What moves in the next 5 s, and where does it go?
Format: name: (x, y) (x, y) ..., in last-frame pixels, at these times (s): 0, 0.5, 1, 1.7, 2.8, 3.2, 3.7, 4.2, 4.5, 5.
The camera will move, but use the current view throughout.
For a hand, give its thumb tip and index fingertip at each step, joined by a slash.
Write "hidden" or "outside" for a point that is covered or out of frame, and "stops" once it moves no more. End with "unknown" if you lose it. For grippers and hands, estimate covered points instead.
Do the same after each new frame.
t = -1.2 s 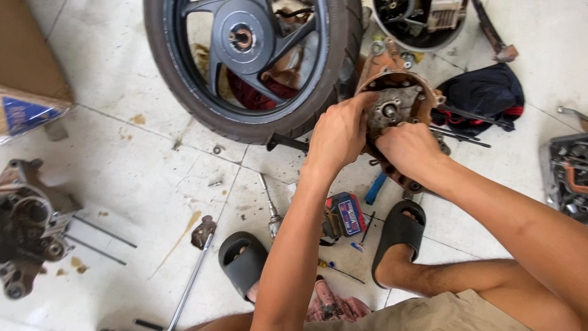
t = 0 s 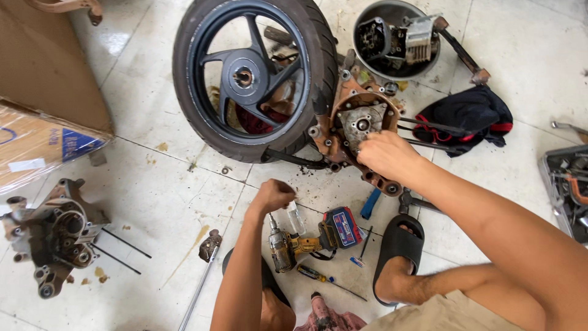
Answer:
rusty engine crankcase assembly: (363, 127) (362, 130) (348, 130) (366, 127) (363, 134) (367, 132) (358, 136) stops
left hand: (295, 202)/(296, 201) (367, 184)/(371, 175) (382, 184)/(386, 179) (370, 176)/(380, 165) (229, 149)/(229, 146) (341, 158)/(340, 159) (335, 148)/(333, 151) (328, 143)/(332, 147) (331, 144)/(330, 149) (337, 150)/(335, 152)
right hand: (364, 156)/(373, 162) (376, 147)/(376, 145) (431, 149)/(426, 137) (446, 157)/(441, 141) (438, 151)/(432, 137) (448, 160)/(441, 144) (481, 175)/(472, 157) (478, 182)/(471, 165) (477, 184)/(469, 168) (482, 188)/(473, 170)

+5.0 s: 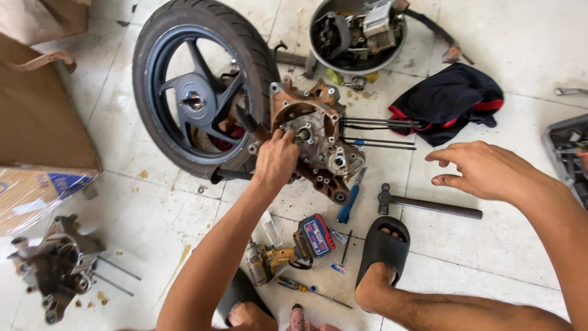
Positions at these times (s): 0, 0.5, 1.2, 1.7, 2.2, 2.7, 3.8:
black cloth with red stripes: (448, 103) (448, 103) (452, 219) (481, 222) (445, 162) (413, 218) (269, 256)
yellow cordless impact driver: (286, 254) (286, 254) (286, 254) (286, 254) (286, 254) (286, 254) (297, 274)
left hand: (292, 159)/(291, 160) (332, 251)/(347, 240) (454, 217)/(455, 207) (516, 260)/(518, 231) (435, 291)/(434, 246) (352, 290)/(357, 244) (261, 239)/(254, 249)
right hand: (436, 184)/(430, 164) (422, 155)/(438, 122) (553, 220)/(512, 202) unknown

